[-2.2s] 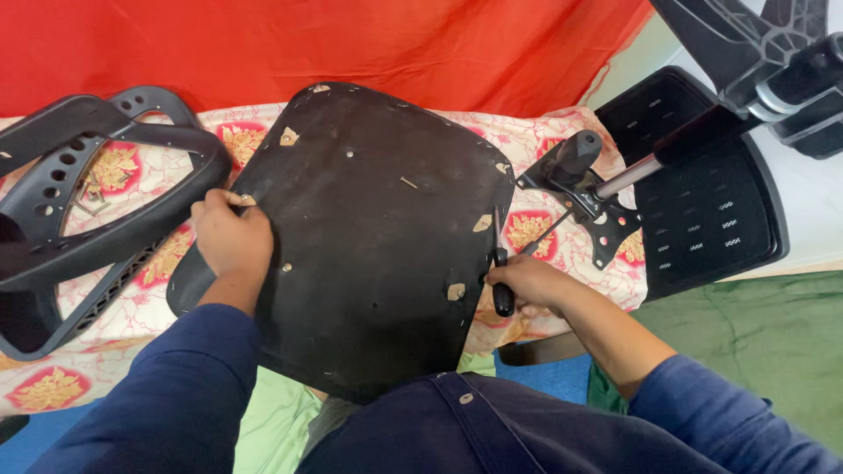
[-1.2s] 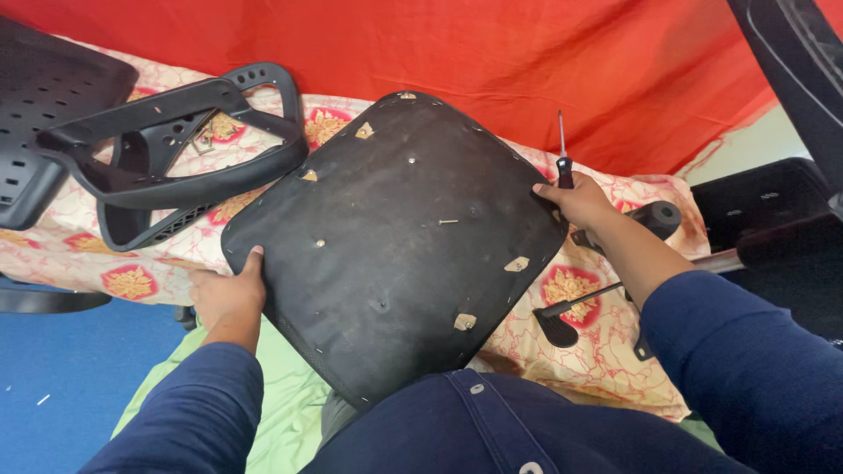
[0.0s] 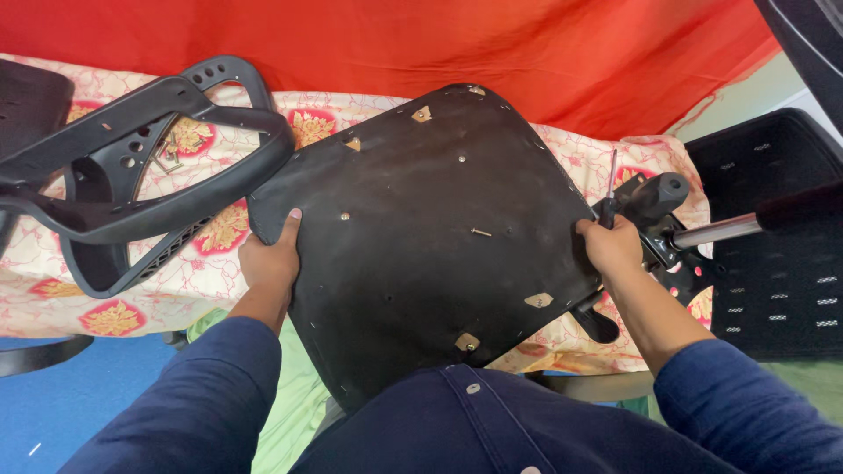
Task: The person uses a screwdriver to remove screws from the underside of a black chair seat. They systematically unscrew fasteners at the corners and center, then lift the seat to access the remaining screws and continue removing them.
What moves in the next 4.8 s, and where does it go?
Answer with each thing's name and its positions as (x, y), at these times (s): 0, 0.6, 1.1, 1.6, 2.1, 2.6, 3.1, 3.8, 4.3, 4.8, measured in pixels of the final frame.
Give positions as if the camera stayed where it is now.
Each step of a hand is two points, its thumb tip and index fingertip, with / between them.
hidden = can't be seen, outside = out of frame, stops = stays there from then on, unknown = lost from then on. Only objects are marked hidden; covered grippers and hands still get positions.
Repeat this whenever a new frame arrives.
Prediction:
black chair seat: (421, 242) (423, 234) (420, 228) (411, 230) (408, 213) stops
black-handled screwdriver: (609, 204) (608, 214) (597, 238) (578, 238) (539, 226) (579, 240) (661, 269) (653, 254) (618, 254) (608, 257)
small metal screw: hidden hidden hidden hidden hidden (483, 257) (538, 271) (566, 283) (563, 288) (560, 293)
left hand: (297, 214)/(276, 235) (308, 189)/(275, 212) (314, 164)/(270, 182) (294, 192)/(254, 179) (353, 214)/(369, 201) (474, 262)/(494, 225) (535, 273)/(545, 230) (558, 283)/(570, 256) (560, 287)/(571, 264) (559, 300)/(559, 282)
right hand: (579, 224)/(589, 233) (577, 231)/(586, 239) (567, 251)/(580, 266) (559, 252)/(564, 263) (545, 261)/(559, 255) (593, 260)/(604, 234) (650, 250)/(675, 254) (650, 236)/(677, 241) (605, 241)/(630, 233) (594, 249)/(619, 237)

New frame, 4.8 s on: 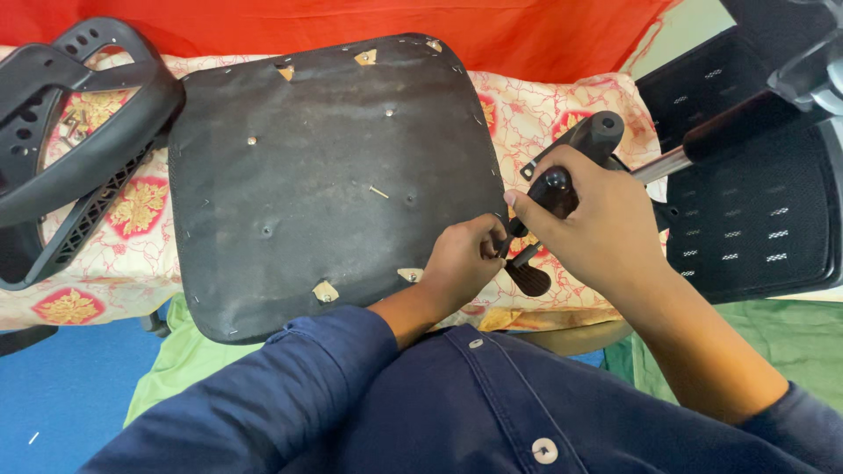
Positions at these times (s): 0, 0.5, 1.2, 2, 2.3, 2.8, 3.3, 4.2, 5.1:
black-handled screwdriver: (533, 209) (531, 212) (528, 205) (528, 210) (512, 216) (520, 220) (517, 217) (526, 215) (516, 219)
right hand: (518, 203)/(543, 187) (507, 207)/(536, 193) (494, 197)/(487, 179) (506, 178)/(525, 182) (527, 174)/(494, 200) (506, 182)/(516, 190) (501, 190)/(512, 198) (500, 184)/(529, 185) (486, 192)/(502, 198)

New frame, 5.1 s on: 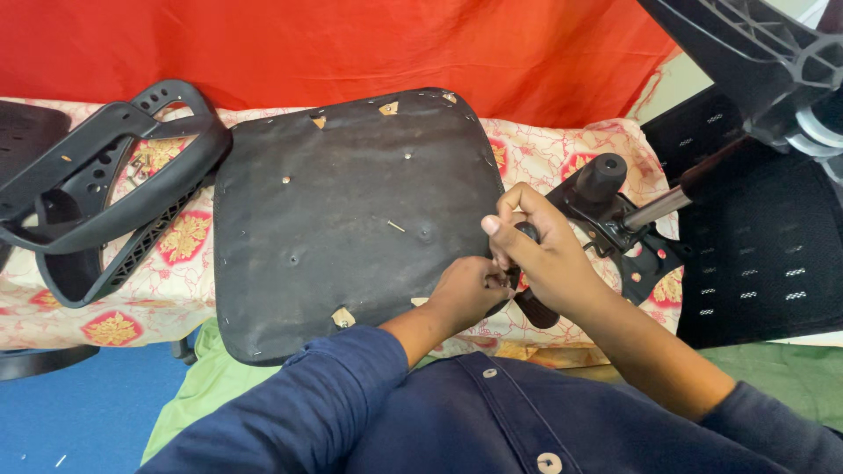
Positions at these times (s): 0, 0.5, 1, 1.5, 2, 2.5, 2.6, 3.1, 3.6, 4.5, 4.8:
small metal screw: (510, 288) (509, 290) (508, 289) (508, 291) (492, 289) (487, 291) (487, 291) (499, 279) (498, 286) stops
left hand: (511, 293)/(502, 287) (513, 297)/(502, 290) (507, 292)/(499, 288) (504, 297)/(502, 286) (407, 255)/(386, 216) (336, 299)/(289, 228) (338, 299)/(289, 230) (343, 293)/(293, 225) stops
right hand: (491, 226)/(506, 232) (487, 238)/(500, 234) (516, 227)/(495, 254) (505, 228)/(498, 241) (507, 239)/(530, 239) (507, 222)/(501, 231) (506, 228)/(525, 232) (553, 209)/(515, 222) (531, 211)/(527, 229) (532, 232)/(509, 252) (531, 221)/(532, 236)

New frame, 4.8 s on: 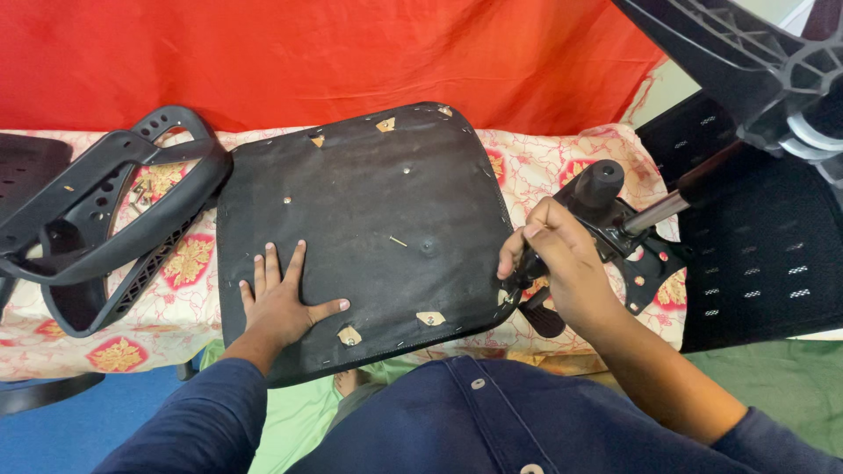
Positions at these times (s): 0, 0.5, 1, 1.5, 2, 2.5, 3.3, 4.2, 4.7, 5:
right hand: (531, 228)/(533, 243) (525, 231)/(527, 240) (530, 228)/(509, 248) (539, 221)/(503, 236) (526, 222)/(510, 240) (519, 228)/(524, 241) (531, 212)/(514, 230) (528, 233)/(540, 244) (556, 230)/(533, 240) (543, 238)/(554, 246)

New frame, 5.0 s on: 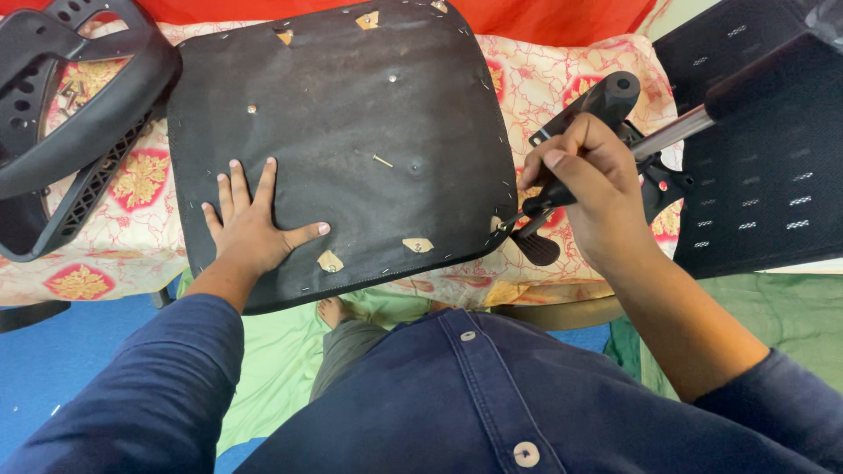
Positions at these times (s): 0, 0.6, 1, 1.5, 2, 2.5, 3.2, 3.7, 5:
black-handled screwdriver: (544, 200) (536, 194) (537, 187) (537, 196) (534, 200) (531, 192) (538, 194) (528, 182) (531, 184)
right hand: (555, 155)/(565, 166) (556, 159)/(556, 160) (591, 141)/(535, 148) (555, 144)/(546, 158) (556, 155)/(558, 168) (556, 151)/(542, 160) (562, 149)/(557, 157) (557, 143)/(528, 151) (564, 143)/(530, 151)

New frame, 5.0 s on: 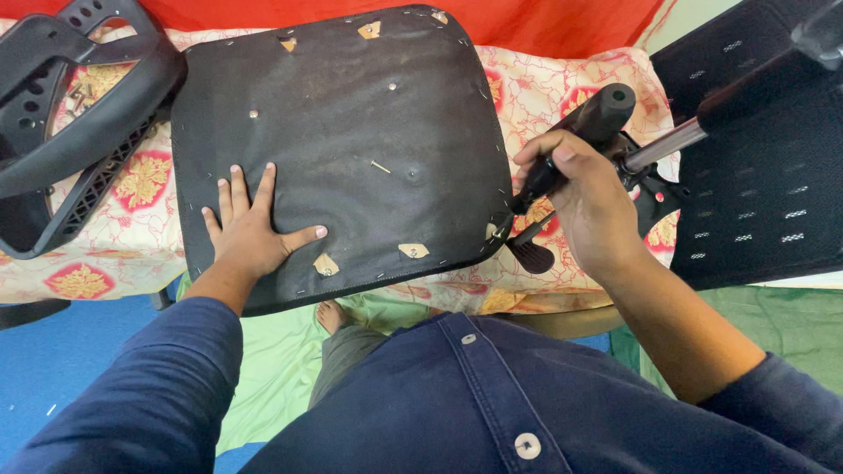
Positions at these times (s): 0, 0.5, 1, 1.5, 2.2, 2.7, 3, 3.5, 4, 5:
black-handled screwdriver: (531, 192) (535, 196) (532, 201) (522, 203) (526, 207) (520, 202) (524, 203) (522, 202) (505, 193) (512, 207)
right hand: (564, 153)/(530, 159) (562, 143)/(528, 147) (547, 160)/(547, 166) (532, 160)/(532, 166) (538, 163)/(546, 166) (528, 168)/(518, 177) (523, 160)/(526, 170) (516, 169)/(528, 174) (514, 160)/(479, 168) (516, 180)/(508, 196)

